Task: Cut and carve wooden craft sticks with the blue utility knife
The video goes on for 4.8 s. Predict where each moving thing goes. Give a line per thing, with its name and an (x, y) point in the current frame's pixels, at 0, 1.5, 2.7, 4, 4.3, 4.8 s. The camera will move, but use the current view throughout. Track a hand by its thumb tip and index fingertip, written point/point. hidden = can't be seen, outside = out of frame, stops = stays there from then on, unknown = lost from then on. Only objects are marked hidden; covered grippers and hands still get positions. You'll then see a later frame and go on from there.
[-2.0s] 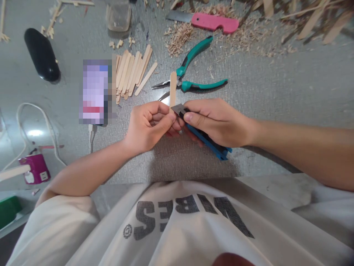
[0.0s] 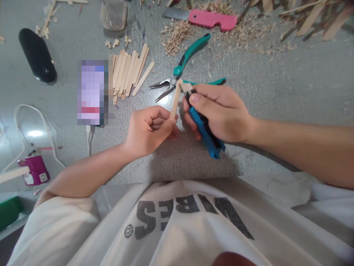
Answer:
blue utility knife: (203, 127) (210, 147) (206, 141) (203, 136) (204, 141) (203, 133)
wooden craft stick: (175, 106) (173, 103) (172, 99) (174, 104) (171, 100) (173, 104)
left hand: (186, 119)/(173, 124) (181, 117)/(168, 132) (191, 112)/(170, 128) (192, 113)/(171, 128) (189, 112)/(171, 127) (188, 116)/(171, 127)
right hand: (179, 99)/(187, 115) (165, 117)/(188, 133) (166, 118)/(185, 133) (168, 100)/(183, 122) (163, 115)/(184, 131) (175, 96)/(185, 120)

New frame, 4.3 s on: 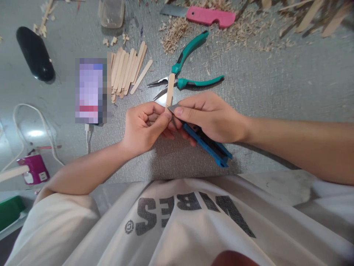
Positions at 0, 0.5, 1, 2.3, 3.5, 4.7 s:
blue utility knife: (202, 138) (201, 131) (219, 95) (197, 84) (197, 136) (203, 138)
left hand: (187, 109)/(169, 125) (186, 114)/(170, 125) (181, 103)/(168, 116) (183, 107)/(167, 119) (184, 105)/(160, 117) (180, 113)/(167, 121)
right hand: (161, 112)/(182, 129) (172, 93)/(182, 118) (199, 119)/(175, 104) (179, 94)/(183, 88) (163, 111)/(181, 129) (167, 118)/(179, 128)

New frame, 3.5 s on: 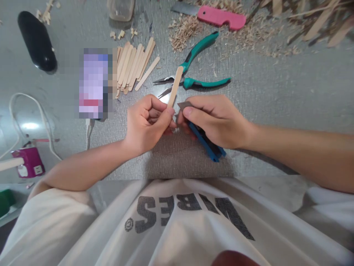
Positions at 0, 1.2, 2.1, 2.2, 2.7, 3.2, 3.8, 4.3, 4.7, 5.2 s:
blue utility knife: (201, 136) (207, 139) (210, 147) (222, 146) (214, 136) (210, 140) (209, 145) (220, 145) (221, 145) (207, 137)
wooden craft stick: (174, 92) (179, 97) (177, 101) (177, 100) (176, 94) (177, 96) (178, 98) (177, 100) (178, 99) (179, 96)
left hand: (190, 104)/(164, 116) (186, 112)/(171, 119) (179, 115)/(170, 119) (178, 116)/(170, 120) (191, 111)/(172, 116) (190, 108)/(171, 116) (182, 114)/(170, 119) (179, 118)/(170, 124) (184, 118)/(171, 122) (188, 111)/(169, 117)
right hand: (169, 109)/(185, 128) (171, 116)/(184, 127) (176, 115)/(186, 126) (174, 116)/(184, 126) (168, 112)/(182, 121) (165, 113)/(184, 123) (163, 113)/(183, 125) (173, 118)/(187, 127) (169, 116)/(186, 127) (170, 110)/(186, 124)

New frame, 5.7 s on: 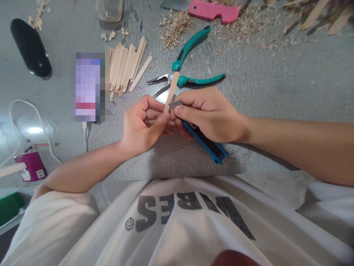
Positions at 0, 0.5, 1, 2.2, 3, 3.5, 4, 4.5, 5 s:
blue utility knife: (200, 137) (199, 137) (201, 138) (177, 116) (175, 115) (176, 119) (175, 118) (175, 117) (212, 135)
wooden craft stick: (170, 96) (170, 97) (170, 98) (170, 120) (170, 121) (171, 126) stops
left hand: (184, 109)/(165, 115) (185, 109)/(163, 115) (182, 111)/(165, 117) (166, 114)/(162, 112) (172, 109)/(164, 111) (169, 112)/(169, 117) (162, 115)/(172, 122) (160, 115)/(170, 121) (165, 115)/(169, 123)
right hand: (166, 112)/(182, 125) (166, 112)/(180, 127) (166, 113)/(179, 127) (177, 118)/(186, 126) (178, 120)/(182, 122) (183, 125)/(186, 127) (182, 126)/(186, 131) (183, 125)/(186, 130) (175, 125)/(187, 135)

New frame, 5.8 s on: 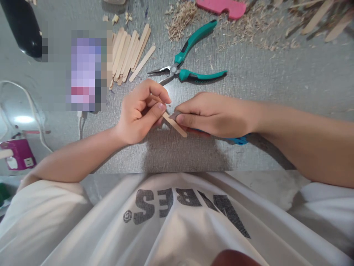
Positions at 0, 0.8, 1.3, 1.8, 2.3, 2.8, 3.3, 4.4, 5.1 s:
blue utility knife: (206, 132) (203, 132) (205, 134) (207, 135) (206, 135) (206, 130) (192, 133) (224, 119) (223, 127)
wooden craft stick: (171, 122) (171, 118) (171, 118) (171, 121) (171, 122) (167, 115) (166, 140) (177, 109) (180, 107)
left hand: (171, 108)/(167, 106) (165, 102)/(162, 98) (166, 101)/(163, 96) (166, 104)/(166, 98) (166, 107)/(166, 98) (158, 100)/(157, 95) (129, 79)/(143, 87) (170, 141)/(183, 116) (177, 148)/(192, 113)
right hand: (169, 121)/(186, 135) (171, 109)/(188, 127) (170, 114)/(187, 127) (169, 117)/(185, 131) (170, 118)/(187, 132) (170, 113)/(187, 125) (182, 137)/(197, 136) (189, 96)/(204, 103) (190, 107)/(203, 114)

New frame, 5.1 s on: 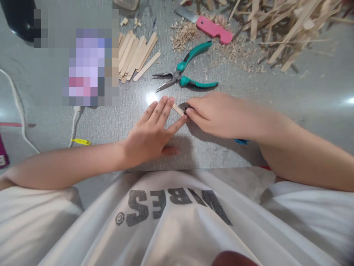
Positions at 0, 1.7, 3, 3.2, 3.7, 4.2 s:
blue utility knife: (215, 129) (232, 123) (188, 105) stops
right hand: (187, 110)/(199, 117) (184, 112)/(193, 122) (187, 95)/(207, 113) (188, 96)/(206, 113) stops

